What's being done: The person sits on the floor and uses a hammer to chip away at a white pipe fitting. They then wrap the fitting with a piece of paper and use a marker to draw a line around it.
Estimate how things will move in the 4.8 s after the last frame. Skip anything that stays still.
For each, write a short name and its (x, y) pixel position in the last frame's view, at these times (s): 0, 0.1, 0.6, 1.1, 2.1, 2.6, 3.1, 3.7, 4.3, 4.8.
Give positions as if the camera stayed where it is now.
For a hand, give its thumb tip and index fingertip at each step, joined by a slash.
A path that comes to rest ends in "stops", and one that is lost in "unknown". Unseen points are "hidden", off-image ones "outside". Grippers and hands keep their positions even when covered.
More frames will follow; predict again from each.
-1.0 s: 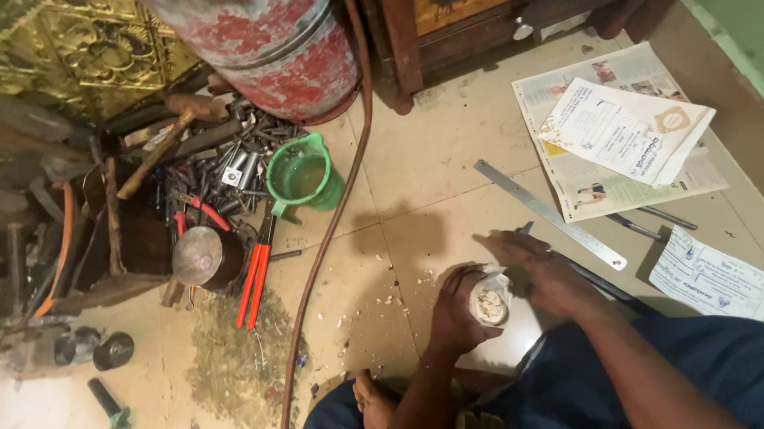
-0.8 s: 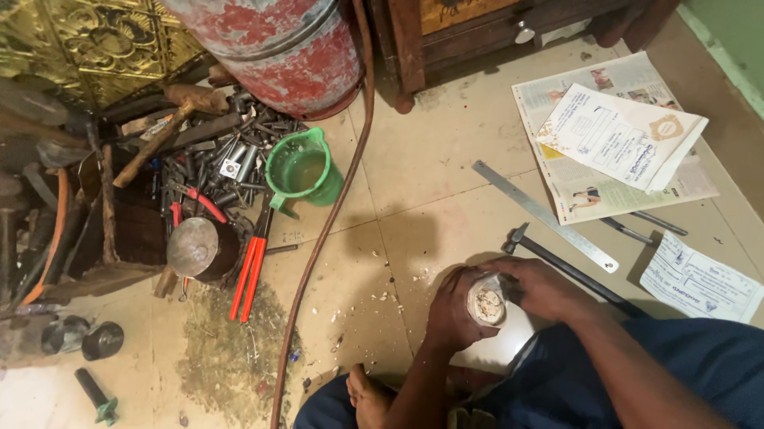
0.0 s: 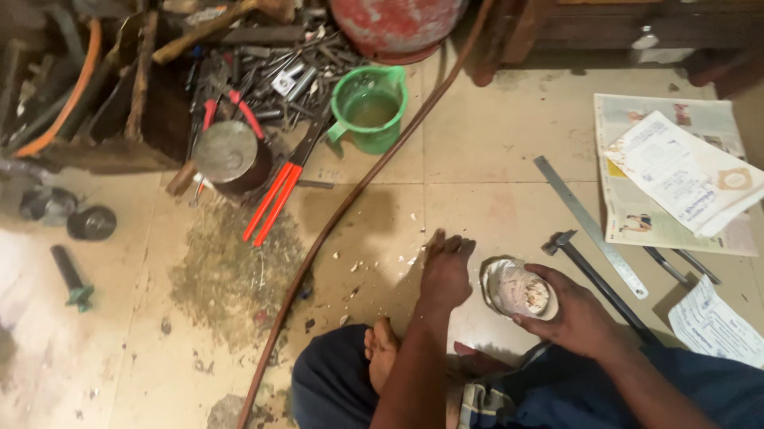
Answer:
left hand: (461, 274)/(474, 236) (460, 257)/(473, 237) (495, 274)/(492, 260) (499, 276)/(509, 262) (498, 275)/(511, 256) (498, 277)/(506, 253) (499, 274)/(506, 264) (512, 318)/(524, 262) (528, 330)/(538, 268) (534, 330)/(546, 273)
right hand: (519, 321)/(529, 265) (521, 322)/(530, 266) (521, 323)/(531, 267) (519, 321)/(532, 267) (520, 324)/(543, 250) (513, 326)/(551, 260) (514, 327)/(538, 269) (526, 324)/(535, 272) (543, 322)/(536, 277) (564, 297)/(546, 261)

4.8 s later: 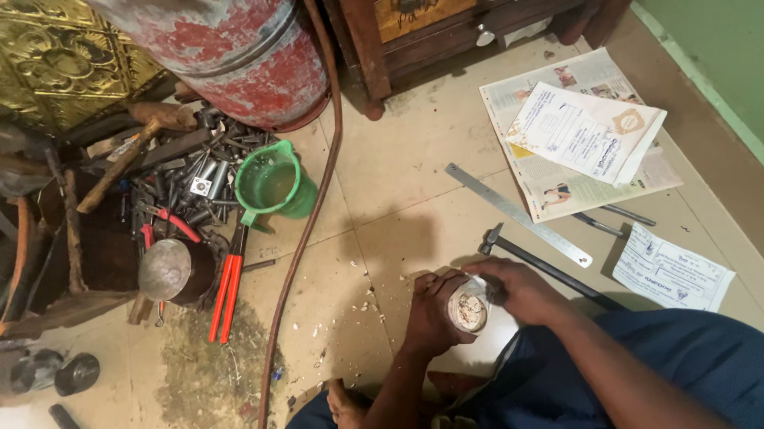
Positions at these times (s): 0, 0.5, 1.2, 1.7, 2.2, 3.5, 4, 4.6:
paper-wrapped white pipe fitting: (467, 306) (471, 307) (473, 309) (476, 304) (469, 290) (419, 299) (228, 386) outside
left hand: (475, 338)/(468, 280) (475, 335)/(467, 279) (479, 337)/(468, 279) (488, 330)/(465, 279) (488, 315)/(458, 267) (445, 311)/(401, 284) (264, 387)/(201, 380) outside
right hand: (499, 295)/(471, 267) (500, 291)/(476, 266) (495, 293)/(472, 278) (496, 279)/(477, 268) (534, 278)/(521, 273) (517, 269)/(516, 263) (401, 320)/(393, 329) (331, 222)/(323, 209)

